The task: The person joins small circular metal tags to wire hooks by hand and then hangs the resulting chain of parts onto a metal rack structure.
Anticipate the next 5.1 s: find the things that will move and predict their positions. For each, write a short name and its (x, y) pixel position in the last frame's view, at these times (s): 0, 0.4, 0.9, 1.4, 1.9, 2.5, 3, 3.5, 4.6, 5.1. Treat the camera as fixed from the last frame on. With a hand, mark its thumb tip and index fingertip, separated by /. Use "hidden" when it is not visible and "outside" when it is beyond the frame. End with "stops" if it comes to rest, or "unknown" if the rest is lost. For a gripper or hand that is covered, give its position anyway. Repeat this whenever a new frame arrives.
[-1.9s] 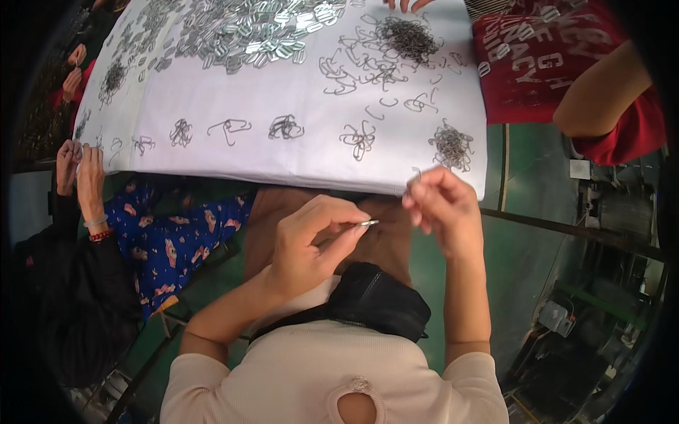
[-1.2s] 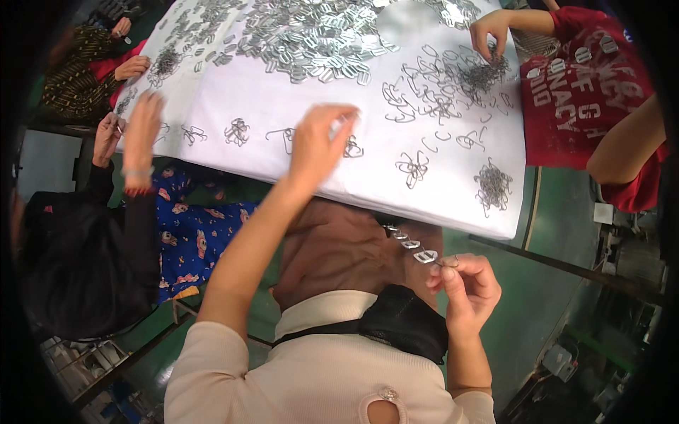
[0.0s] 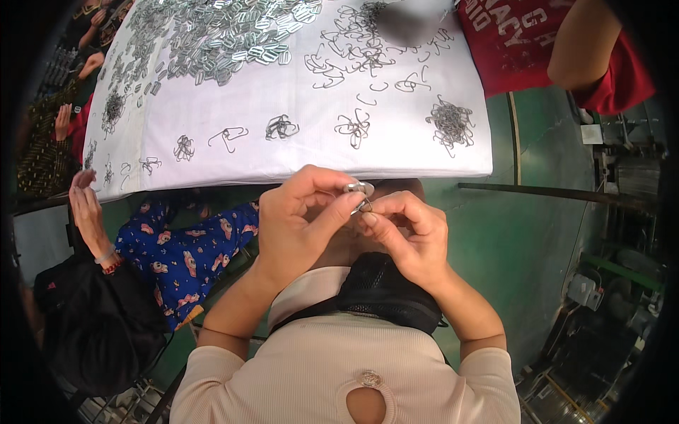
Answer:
chain of metal tags and hooks: (359, 206) (366, 206) (373, 210) (363, 194) (366, 197) (346, 191) (352, 191) (369, 196) (369, 206) (381, 204)
slotted silver metal tag: (359, 188) (366, 206) (373, 210) (363, 194) (374, 196) (366, 196) hidden hidden hidden hidden
slotted silver metal tag: hidden hidden hidden hidden hidden hidden (354, 143) (368, 193) (369, 206) (383, 204)
bent wire hook: hidden hidden (333, 76) (380, 123) (386, 192) (386, 194) (368, 198) hidden hidden hidden
bent wire hook: hidden hidden hidden hidden hidden hidden hidden hidden (402, 132) (395, 200)
left hand: (350, 196)/(348, 180) (356, 209)/(355, 196) (366, 213)/(364, 203) (357, 202)/(354, 191) (356, 196)/(351, 184) (300, 59)/(286, 56) (347, 148)/(353, 137) (361, 199)/(370, 180) (356, 216)/(368, 197) (371, 213)/(363, 197)
right hand: (369, 220)/(370, 213) (387, 198)/(379, 190) (334, 82)/(340, 78) (384, 122)/(396, 108) (401, 196)/(425, 192) (392, 200)/(411, 197) (378, 205)/(394, 199) (376, 209)/(385, 202) (409, 130)/(414, 120) (409, 208)/(438, 201)

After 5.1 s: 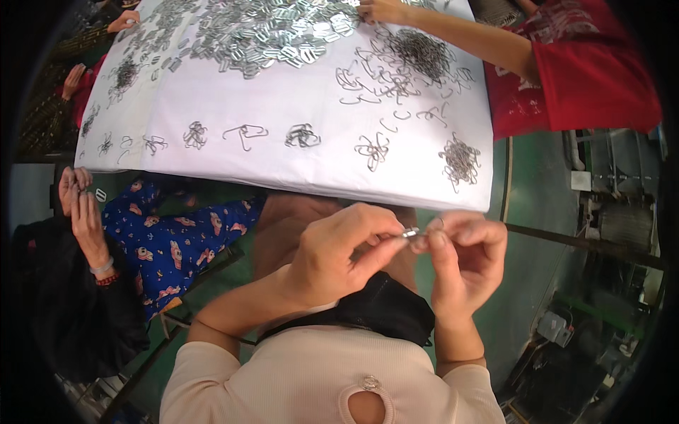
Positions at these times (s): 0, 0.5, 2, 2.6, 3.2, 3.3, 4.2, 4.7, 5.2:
chain of metal tags and hooks: (408, 232) (386, 223) (390, 220) (400, 214) (403, 210) (404, 210) (405, 223) (408, 215) (371, 217)
slotted silver metal tag: hidden hidden (373, 148) (406, 210) (407, 208) (408, 208) (405, 223) (408, 215) (401, 226)
bent wire hook: (422, 231) (434, 236) (408, 224) hidden hidden hidden hidden hidden hidden
bent wire hook: hidden hidden hidden hidden hidden hidden (427, 112) (428, 215) (424, 229)
left hand: (394, 238)/(392, 223) (327, 56)/(317, 48) (366, 151)/(372, 138) (405, 214)/(405, 193) (398, 215)/(408, 198) (399, 215)/(408, 196) (391, 229)/(404, 216) (393, 222)/(395, 207) (295, 65)/(290, 55)
right hand: (434, 239)/(460, 237) (436, 245)/(462, 248) (410, 237)/(431, 240) (406, 235)/(423, 238) (404, 230)/(423, 234) (404, 230)/(423, 234) (425, 113)/(427, 107) (432, 222)/(455, 204) (430, 235)/(461, 232)

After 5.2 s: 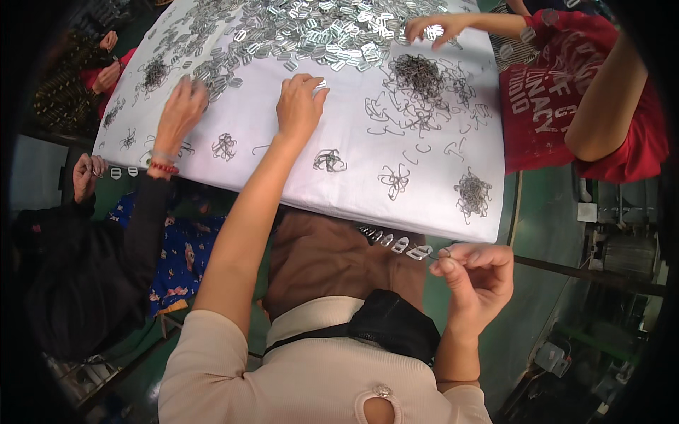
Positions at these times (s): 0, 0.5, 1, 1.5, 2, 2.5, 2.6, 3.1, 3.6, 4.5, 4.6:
chain of metal tags and hooks: (395, 243) (397, 241) (399, 237) (408, 243) (372, 216) (371, 211) (373, 211) (381, 214) (402, 220) stops
slotted silver metal tag: (320, 84) (387, 159) (422, 236) (426, 249) (427, 270) (425, 261) (425, 259) (421, 260) (430, 265) (433, 260) (433, 260)
bent wire hook: (440, 255) (420, 250) hidden hidden hidden hidden hidden hidden hidden hidden hidden
left hand: (327, 90)/(322, 80) (376, 159)/(375, 153) (409, 243)/(410, 230) (406, 257)/(416, 246) (413, 280)/(422, 272) (414, 275)/(421, 267) (415, 276)/(421, 267) (405, 273)/(415, 265) (407, 274)/(418, 268) stops
right hand: (445, 261)/(472, 260) (423, 256)/(442, 255) (420, 251)/(437, 253) (450, 173)/(449, 168) (404, 120)/(400, 111) (386, 104)/(385, 98) (390, 107)/(389, 101) (480, 183)/(482, 182) (456, 142)/(460, 146) (470, 176)/(472, 174) (475, 184)/(477, 183)

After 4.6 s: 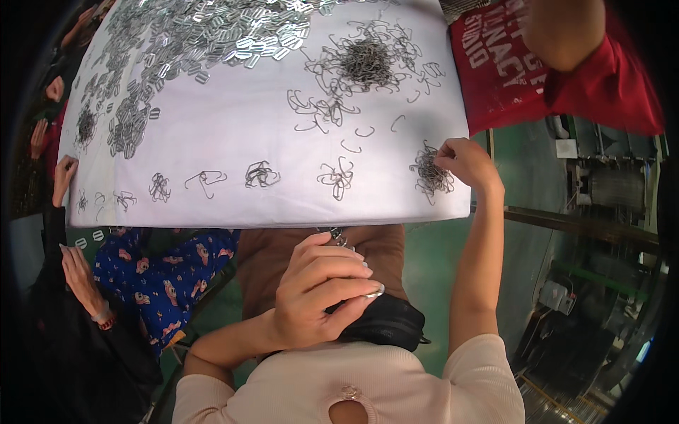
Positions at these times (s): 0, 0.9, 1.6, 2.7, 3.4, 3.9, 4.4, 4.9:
chain of metal tags and hooks: (336, 236) (311, 230) (309, 230) (314, 234) (333, 245) (370, 275) (364, 258) (374, 260)
slotted silver metal tag: (376, 293) (384, 289) (381, 292) (376, 292) (371, 294) (371, 275) (365, 258) (374, 259)
bent wire hook: (397, 123) (397, 123) (397, 123) (397, 123) (397, 123) (394, 130) (402, 233) (387, 263)
left hand: (364, 293)/(371, 288) (376, 292)/(378, 286) (372, 294)/(373, 287) (367, 293)/(371, 289) (364, 292)/(367, 292) (360, 276)/(365, 272) (359, 261)/(363, 255) (358, 262)/(363, 243)
right hand: (436, 157)/(439, 154) (329, 89)/(331, 83) (344, 84)/(338, 75) (352, 98)/(353, 99) (412, 107)/(408, 97) (393, 131)/(393, 130) (404, 233)/(403, 231) (393, 266)/(393, 258)

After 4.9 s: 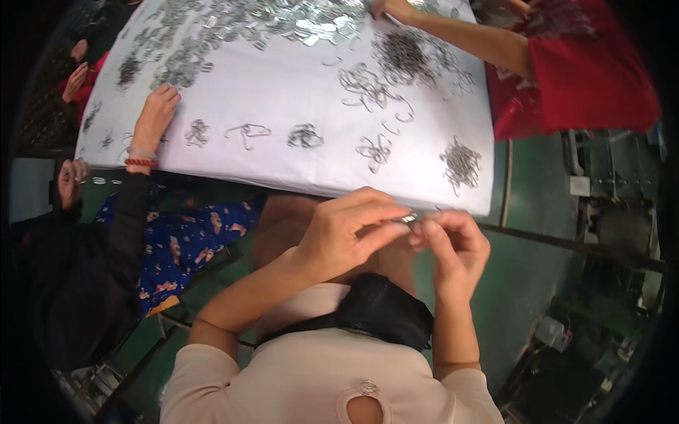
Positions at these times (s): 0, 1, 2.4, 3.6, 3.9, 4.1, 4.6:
chain of metal tags and hooks: (407, 218) (393, 206) (395, 213) (386, 204) stops
slotted silver metal tag: hidden (377, 152) (395, 213) (402, 209) hidden hidden hidden
slotted silver metal tag: hidden hidden hidden hidden hidden (305, 37) (389, 167)
bent wire hook: (423, 215) (406, 208) hidden hidden hidden hidden hidden
bent wire hook: hidden hidden (372, 116) (424, 209) (409, 206) (405, 205) (396, 200)
left hand: (391, 221)/(400, 200) (376, 138)/(378, 121) (387, 219)/(396, 205) (307, 40)/(301, 31) (305, 42)/(299, 33) (304, 41)/(302, 31) (389, 172)/(390, 160)
right hand: (426, 224)/(427, 218) (409, 215)/(408, 213) (378, 120)/(378, 123) (418, 219)/(421, 217) (410, 213)/(411, 209) (403, 212)/(403, 208) (396, 207)/(398, 202)

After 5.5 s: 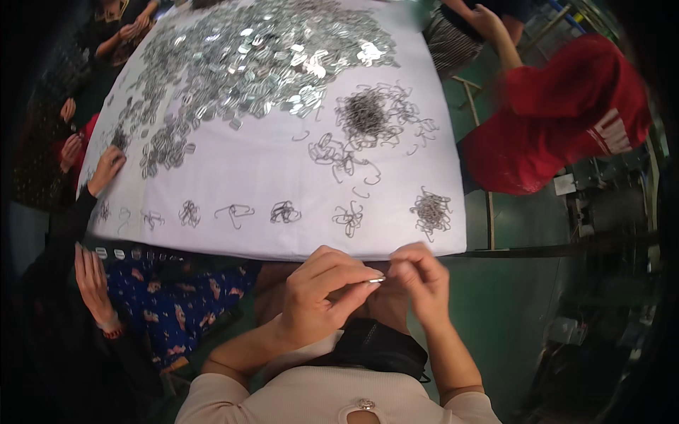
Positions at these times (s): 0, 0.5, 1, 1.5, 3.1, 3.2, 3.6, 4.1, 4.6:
chain of metal tags and hooks: (377, 280) (329, 256) (329, 255) (323, 260) (424, 270) (429, 271) (474, 281) (548, 354) outside
slotted silver metal tag: (377, 280) (385, 289) (385, 296) (385, 301) (426, 270) (431, 270) (493, 285) hidden hidden
bent wire hook: hidden hidden hidden hidden (455, 275) (455, 270) (507, 288) hidden hidden
left hand: (366, 282)/(374, 272) (376, 292)/(383, 281) (375, 299)/(381, 285) (375, 306)/(381, 294) (419, 277)/(422, 266) (423, 277)/(425, 266) (440, 253)/(445, 241) (443, 255)/(461, 246) (448, 249)/(458, 245)
right hand: (393, 262)/(391, 256) (330, 164)/(335, 150) (321, 115)/(330, 114) (369, 151)/(372, 150) (454, 282)/(451, 278) (455, 278)/(452, 274) (515, 293)/(515, 287) unknown

